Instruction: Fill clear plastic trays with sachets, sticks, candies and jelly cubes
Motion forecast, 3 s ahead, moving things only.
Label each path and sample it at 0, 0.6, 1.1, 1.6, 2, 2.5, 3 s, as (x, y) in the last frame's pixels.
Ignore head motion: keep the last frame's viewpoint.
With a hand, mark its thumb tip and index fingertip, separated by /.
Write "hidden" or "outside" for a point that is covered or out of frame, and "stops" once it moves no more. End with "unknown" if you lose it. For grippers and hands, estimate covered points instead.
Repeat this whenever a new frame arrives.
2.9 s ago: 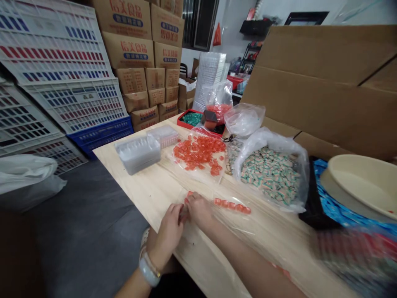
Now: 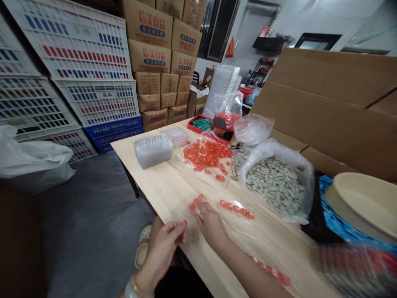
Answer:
red wrapped candy: (182, 231) (195, 239) (184, 215) (189, 211) stops
red wrapped candy: hidden hidden hidden hidden (205, 166) (202, 193) (201, 225)
left hand: (188, 224)/(186, 228) (194, 236)/(196, 241) (180, 222)/(184, 221) (191, 162)/(192, 163) (193, 163)/(193, 164) (194, 192)/(191, 194) (199, 221)/(197, 223)
right hand: (195, 215)/(192, 205) (197, 246)/(190, 239) (186, 214)/(188, 214) (204, 178)/(202, 174) (207, 170)/(204, 167) (204, 190)/(200, 192) (205, 224)/(200, 217)

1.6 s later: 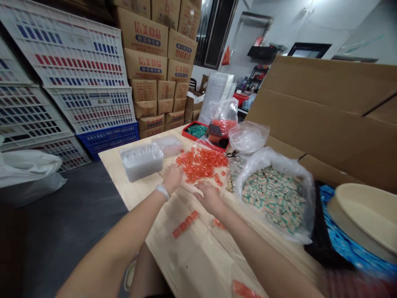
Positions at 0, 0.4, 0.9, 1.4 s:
red wrapped candy: hidden (198, 178) (192, 212) (186, 256)
left hand: (182, 174)/(184, 176) (185, 175)/(184, 176) (181, 213)/(178, 215) (183, 254)/(182, 254)
right hand: (195, 193)/(194, 188) (200, 182)/(196, 179) (194, 209)/(189, 211) (192, 254)/(186, 245)

